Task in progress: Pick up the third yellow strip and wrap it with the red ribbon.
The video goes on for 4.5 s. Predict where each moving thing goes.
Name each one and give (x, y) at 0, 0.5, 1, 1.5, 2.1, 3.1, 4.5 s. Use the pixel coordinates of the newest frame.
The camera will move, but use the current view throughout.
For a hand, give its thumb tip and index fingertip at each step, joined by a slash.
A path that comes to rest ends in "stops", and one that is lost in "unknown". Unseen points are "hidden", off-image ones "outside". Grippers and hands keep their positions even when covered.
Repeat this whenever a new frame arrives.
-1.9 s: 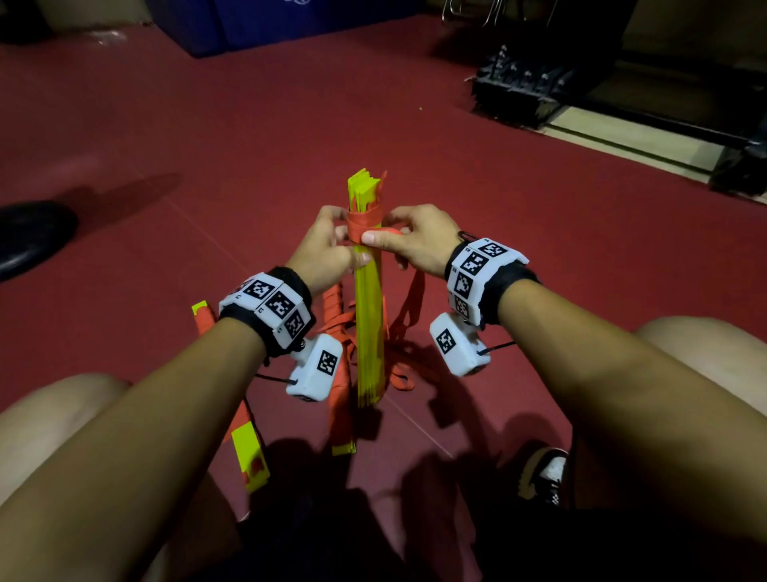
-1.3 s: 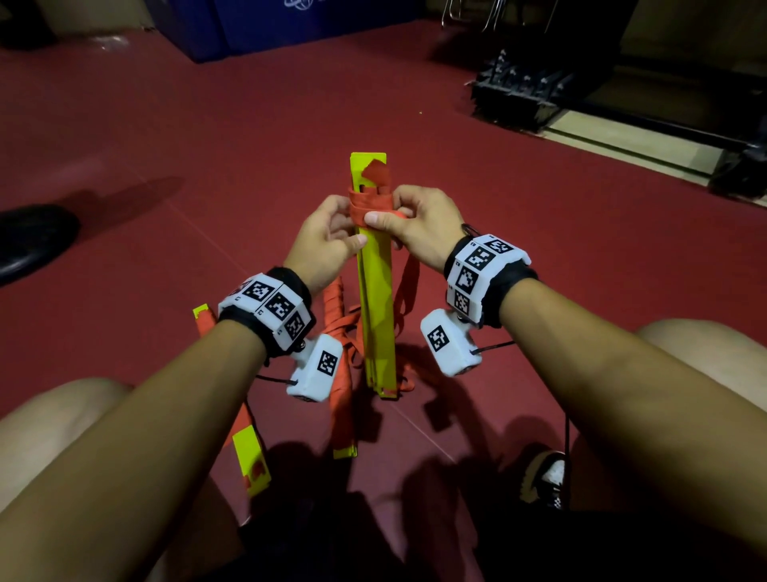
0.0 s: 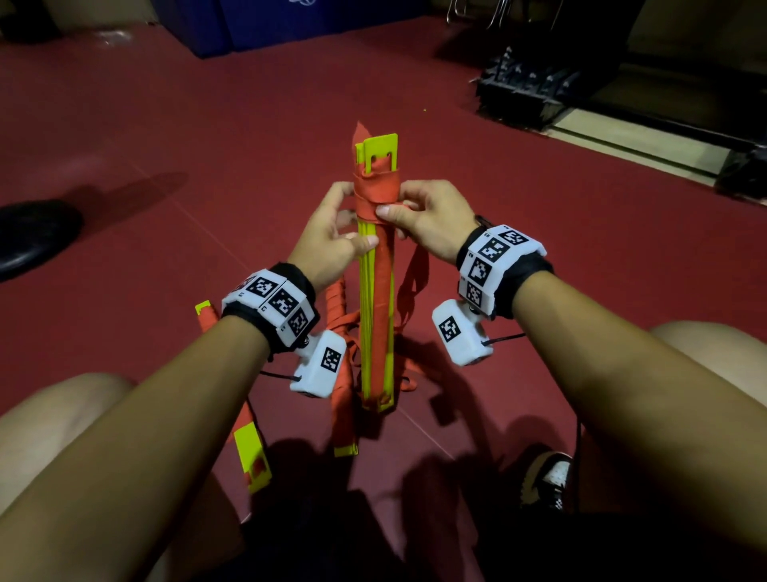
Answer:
bundle of yellow strips: (378, 286) (373, 283) (377, 288) (370, 272) (377, 268) (370, 273) (371, 261)
red ribbon: (379, 197) (378, 198) (368, 211) (375, 201) (370, 192) (384, 193) (379, 193)
left hand: (375, 247)/(375, 205) (387, 258)/(364, 175) (378, 259)/(353, 184) (363, 252)/(359, 202) (381, 252)/(380, 187) (368, 248)/(363, 205) (374, 248)/(375, 215)
right hand: (377, 208)/(384, 215) (367, 208)/(392, 220) (378, 223)/(380, 219) (380, 211)/(387, 221) (356, 205)/(395, 211) (373, 198)/(393, 211) (372, 204)/(376, 205)

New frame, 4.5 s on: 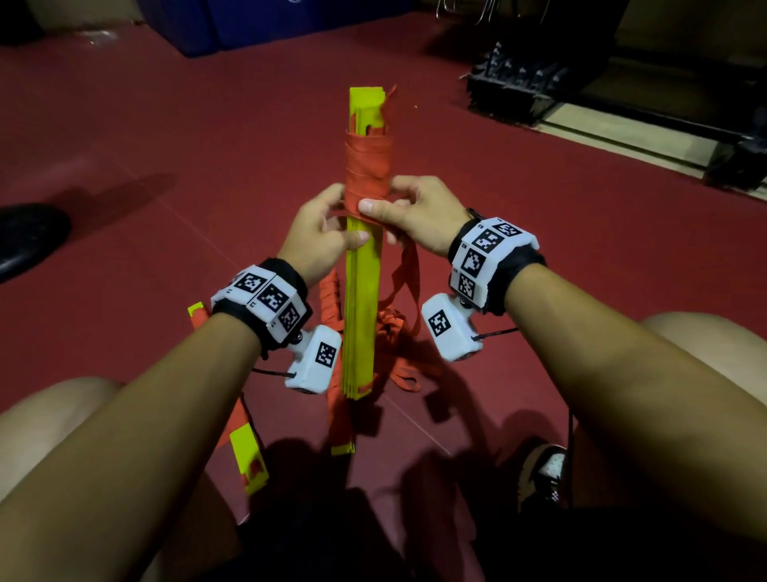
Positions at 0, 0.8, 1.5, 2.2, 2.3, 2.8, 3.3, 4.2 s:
bundle of yellow strips: (363, 258) (372, 256) (360, 249) (365, 249) (364, 249) (360, 253) (360, 242) (360, 238)
left hand: (366, 245)/(365, 212) (384, 253)/(365, 184) (354, 243)/(352, 198) (357, 231)/(358, 181) (357, 233)/(358, 170) (378, 242)/(355, 175) (365, 235)/(347, 183) (368, 244)/(330, 167)
right hand: (362, 201)/(366, 202) (351, 209)/(385, 205) (365, 208)/(376, 212) (369, 200)/(387, 214) (366, 199)/(392, 215) (366, 213)/(370, 214) (373, 203)/(370, 201) (357, 207)/(376, 202)

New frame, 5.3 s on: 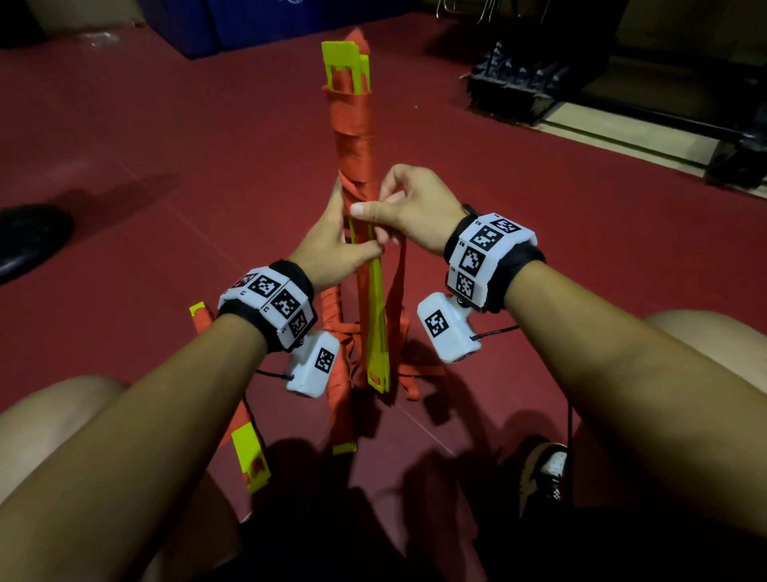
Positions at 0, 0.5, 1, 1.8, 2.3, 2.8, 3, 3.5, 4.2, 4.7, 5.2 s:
bundle of yellow strips: (364, 234) (365, 226) (377, 226) (367, 223) (374, 220) (372, 218) (364, 221) (373, 207) (376, 207) (369, 209) (359, 206)
red ribbon: (360, 182) (366, 180) (370, 182) (364, 182) (376, 178) (368, 182) (354, 184) (373, 176) (376, 178) (368, 183) (357, 185)
left hand: (383, 248)/(366, 184) (359, 247)/(337, 172) (372, 246)/(377, 215) (381, 257)/(353, 190) (362, 248)/(360, 196) (393, 261)/(385, 229) (383, 259)/(374, 222) (369, 243)/(373, 212) (370, 240)/(357, 179) (397, 245)/(371, 175) (366, 240)/(346, 184)
right hand: (356, 211)/(383, 202) (362, 206)/(373, 204) (355, 204)/(393, 210) (356, 205)/(379, 201) (361, 204)/(376, 204) (353, 207)/(389, 206) (359, 221)/(380, 206) (367, 207)/(390, 216) (364, 199)/(388, 214) (350, 209)/(388, 215) (365, 202)/(380, 207)

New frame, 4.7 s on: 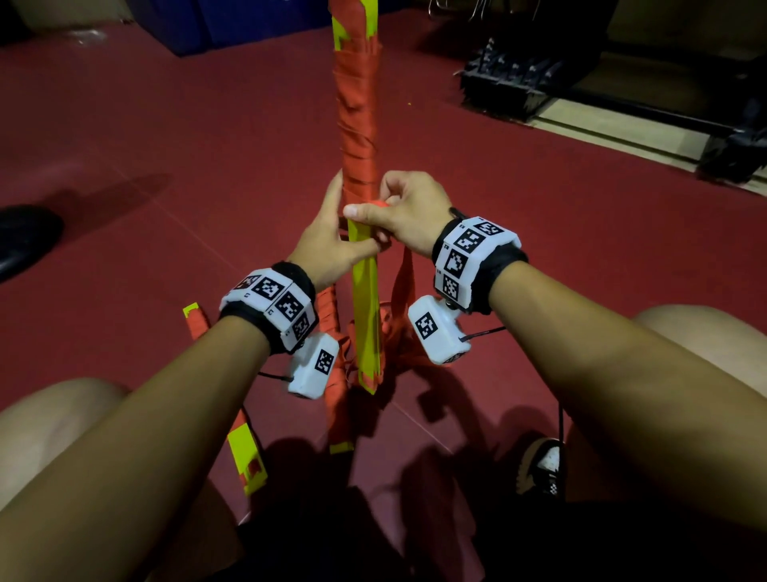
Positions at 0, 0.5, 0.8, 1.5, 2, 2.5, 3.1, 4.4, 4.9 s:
left hand: (391, 243)/(364, 172) (359, 238)/(339, 182) (359, 237)/(346, 178) (386, 247)/(364, 202) (362, 243)/(349, 184) (366, 237)/(354, 171) (364, 245)/(342, 162) (364, 223)/(355, 180) (393, 246)/(375, 176)
right hand: (343, 207)/(381, 213) (358, 200)/(373, 205) (361, 199)/(372, 210) (341, 205)/(371, 216) (364, 211)/(363, 212) (359, 205)/(386, 214) (356, 208)/(368, 203) (364, 202)/(391, 208) (348, 206)/(387, 207)

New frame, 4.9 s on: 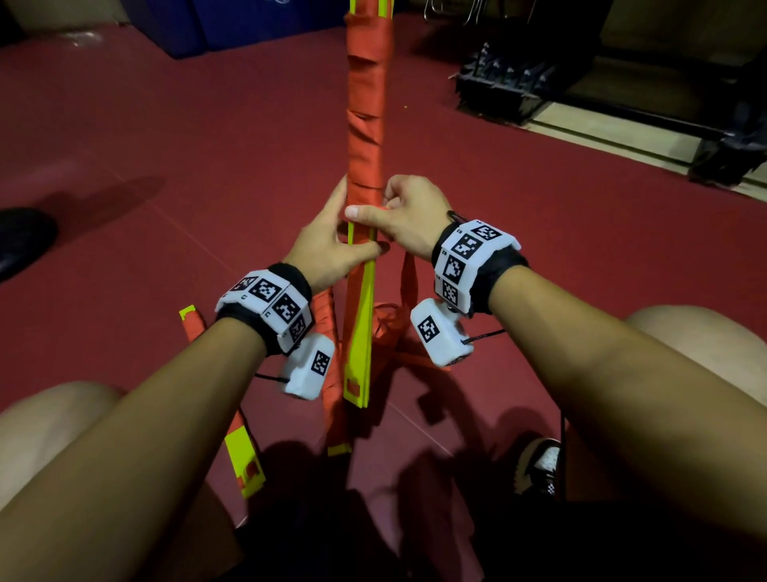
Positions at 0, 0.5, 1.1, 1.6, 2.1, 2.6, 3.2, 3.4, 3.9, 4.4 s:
bundle of yellow strips: (364, 198) (363, 192) (359, 191) (361, 193) (349, 193) (361, 189) (365, 186) (358, 194) (351, 189) (362, 187)
red ribbon: (366, 180) (364, 180) (359, 179) (361, 181) (347, 181) (361, 179) (365, 179) (358, 184) (350, 182) (362, 183)
left hand: (391, 248)/(373, 179) (358, 239)/(349, 184) (360, 244)/(363, 191) (379, 255)/(367, 188) (363, 245)/(341, 173) (359, 241)/(362, 179) (367, 248)/(360, 169) (384, 258)/(361, 171) (361, 245)/(357, 184) (389, 256)/(357, 174)
right hand: (346, 208)/(385, 209) (354, 206)/(358, 207) (356, 209)/(375, 214) (352, 209)/(385, 218) (357, 209)/(372, 215) (355, 211)/(370, 217) (355, 210)/(387, 213) (342, 216)/(378, 219) (356, 208)/(375, 207) (349, 211)/(385, 214)

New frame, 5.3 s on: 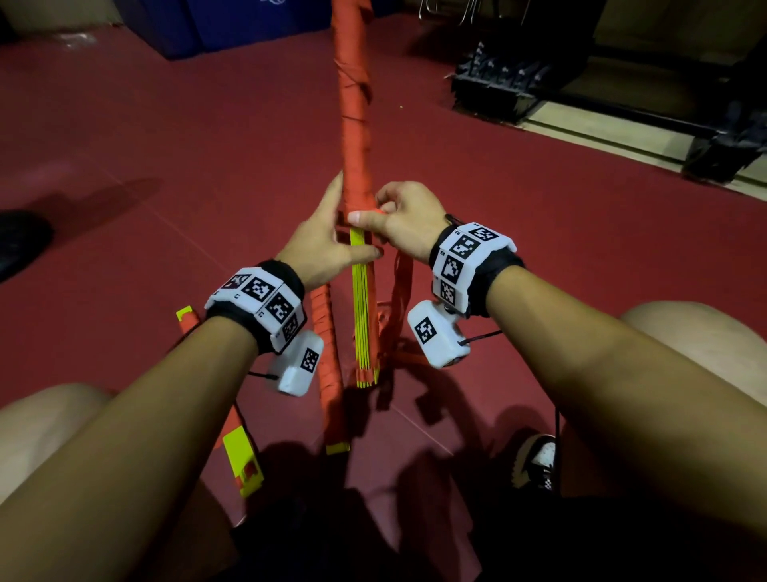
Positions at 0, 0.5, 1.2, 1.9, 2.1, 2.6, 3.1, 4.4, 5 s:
bundle of yellow strips: (357, 190) (348, 182) (352, 192) (357, 193) (355, 196) (360, 203) (365, 218) (353, 223) (352, 233)
red ribbon: (357, 185) (348, 182) (352, 185) (356, 184) (355, 182) (367, 194) (369, 236) (360, 229) (352, 248)
left hand: (384, 255)/(357, 169) (348, 246)/(347, 174) (382, 254)/(366, 201) (346, 246)/(359, 199) (348, 232)/(352, 186) (359, 206)/(361, 195) (358, 237)/(372, 218) (360, 244)/(358, 220) (372, 251)/(350, 232)
right hand: (347, 216)/(370, 220) (350, 212)/(372, 219) (350, 214)/(375, 226) (356, 201)/(377, 224) (372, 195)/(375, 200) (374, 219)/(362, 203) (359, 195)/(373, 206) (391, 205)/(380, 213) (338, 209)/(375, 225)

